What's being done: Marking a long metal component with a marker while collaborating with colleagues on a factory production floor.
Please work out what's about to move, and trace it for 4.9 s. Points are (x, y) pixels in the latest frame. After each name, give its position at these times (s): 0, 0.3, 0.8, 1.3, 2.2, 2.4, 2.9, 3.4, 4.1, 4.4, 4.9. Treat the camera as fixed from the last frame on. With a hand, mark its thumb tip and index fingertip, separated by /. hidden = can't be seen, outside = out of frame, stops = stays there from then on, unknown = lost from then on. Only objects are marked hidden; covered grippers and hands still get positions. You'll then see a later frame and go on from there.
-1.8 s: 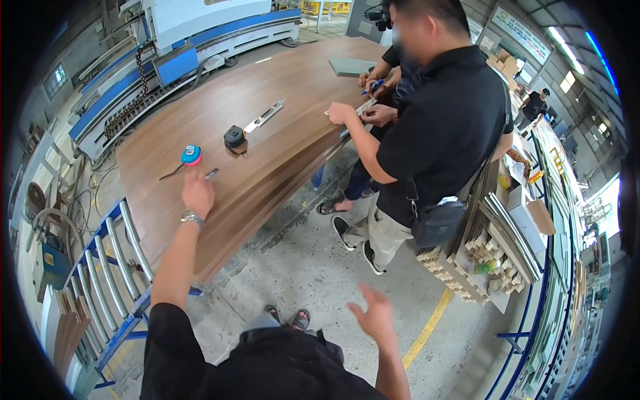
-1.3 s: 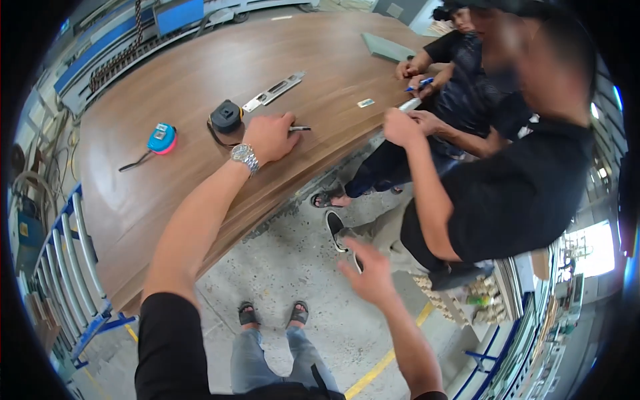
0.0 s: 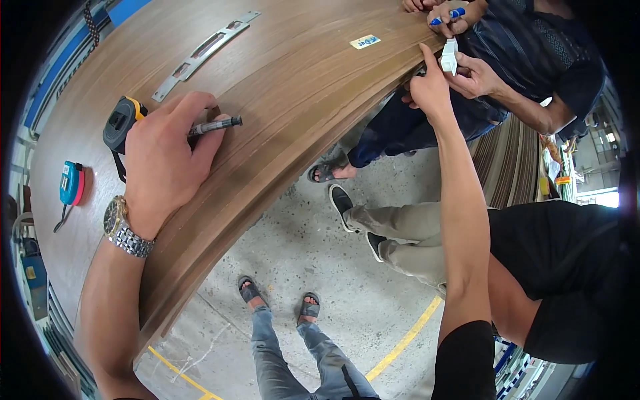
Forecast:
black marker pen: (215, 125) (217, 127) (216, 128) (218, 117) (215, 117) (222, 111) (234, 116) (241, 128) (230, 125) (238, 127) (226, 135)
left hand: (215, 126)/(211, 107) (215, 129)/(210, 108) (217, 126)/(208, 109) (222, 124)/(212, 107) (219, 122)/(209, 106) (223, 119)/(212, 104) (231, 121)/(215, 110) (236, 126)/(215, 120) (225, 124)/(207, 120) (226, 124)/(212, 117) (225, 128)/(207, 123)
right hand: (419, 80)/(422, 48) (427, 71)/(432, 42) (421, 80)/(413, 49) (427, 70)/(423, 43) (403, 84)/(401, 56) (408, 82)/(407, 54) (379, 45)/(391, 42) (266, 14)/(268, 8) (254, 20)/(259, 17) (249, 20)/(255, 23) (239, 20)/(256, 20)

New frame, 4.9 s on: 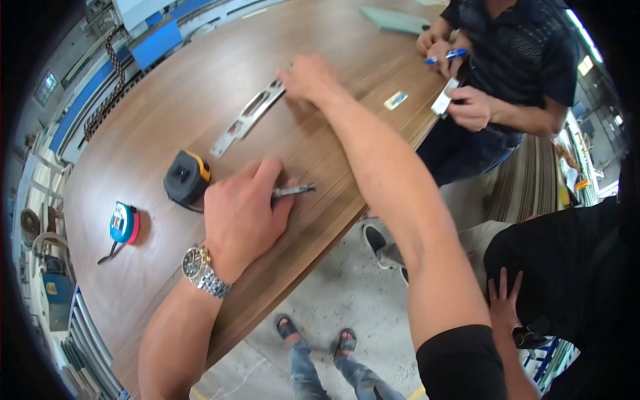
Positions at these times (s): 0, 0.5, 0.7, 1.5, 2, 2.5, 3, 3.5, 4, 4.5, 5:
black marker pen: (293, 190) (299, 185) (288, 185) (107, 342) (105, 315) (103, 313) (99, 316) (97, 311) (90, 303) stops
left hand: (291, 183)/(275, 179) (294, 183)/(284, 172) (282, 184)/(275, 174) (118, 333)/(112, 336) (121, 314)/(106, 309) (117, 314)/(105, 315) (110, 314)/(104, 318) (110, 311)/(97, 310) (105, 306)/(85, 304) (107, 310)/(90, 306) (105, 310)/(82, 308)
right hand: (280, 73)/(294, 72) (275, 40)/(278, 35) (334, 111)/(337, 105) (354, 138)/(346, 133) (349, 139)/(341, 129) (355, 153)/(345, 143) (358, 162)/(349, 151) (366, 163)/(356, 148) stops

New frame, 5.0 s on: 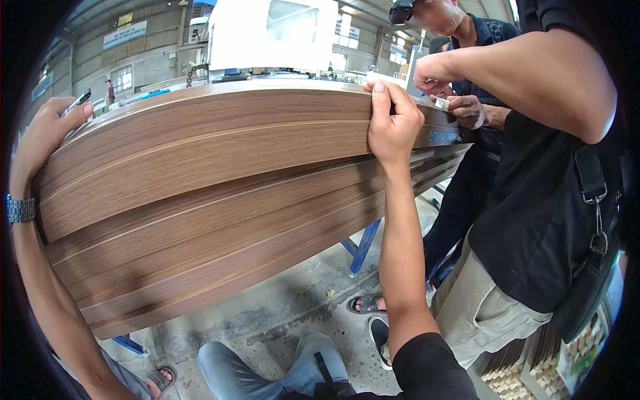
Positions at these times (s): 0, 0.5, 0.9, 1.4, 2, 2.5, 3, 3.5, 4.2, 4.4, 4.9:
left hand: (84, 107)/(68, 108) (86, 110)/(72, 121) (89, 108)/(75, 119) (87, 104)/(72, 124) (85, 102)/(66, 129) (84, 102)/(66, 127) (78, 101)/(63, 124) (72, 105)/(64, 111) (77, 106)/(69, 119) (79, 108)/(72, 118) (80, 110)/(68, 124)

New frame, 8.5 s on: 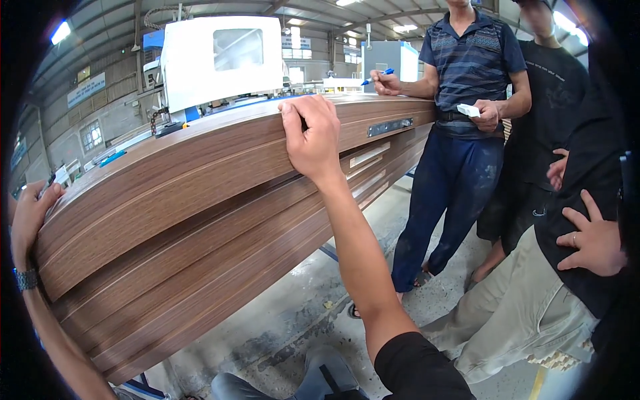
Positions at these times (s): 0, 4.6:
right hand: (287, 106)/(284, 109) (321, 61)/(333, 65)

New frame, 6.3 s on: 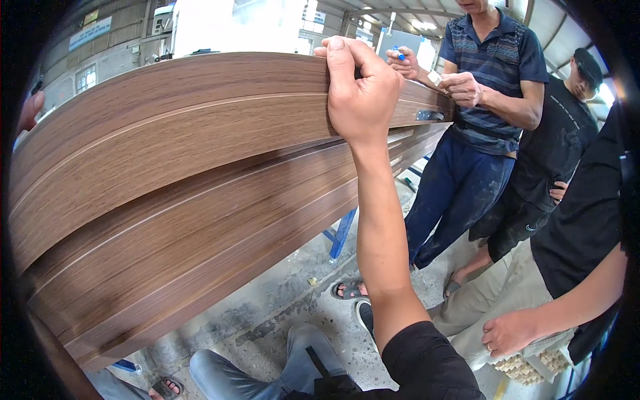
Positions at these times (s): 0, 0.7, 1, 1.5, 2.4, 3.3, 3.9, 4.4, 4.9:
black marker pen: hidden hidden hidden hidden (45, 144) (65, 156) stops
right hand: (332, 42)/(328, 45) (329, 77)/(318, 70) (334, 91)/(316, 92) (316, 110)/(300, 100) (352, 92)/(349, 87) (349, 87)/(350, 88) (350, 87)/(350, 87) (350, 84)/(351, 87) (352, 84)/(358, 88)

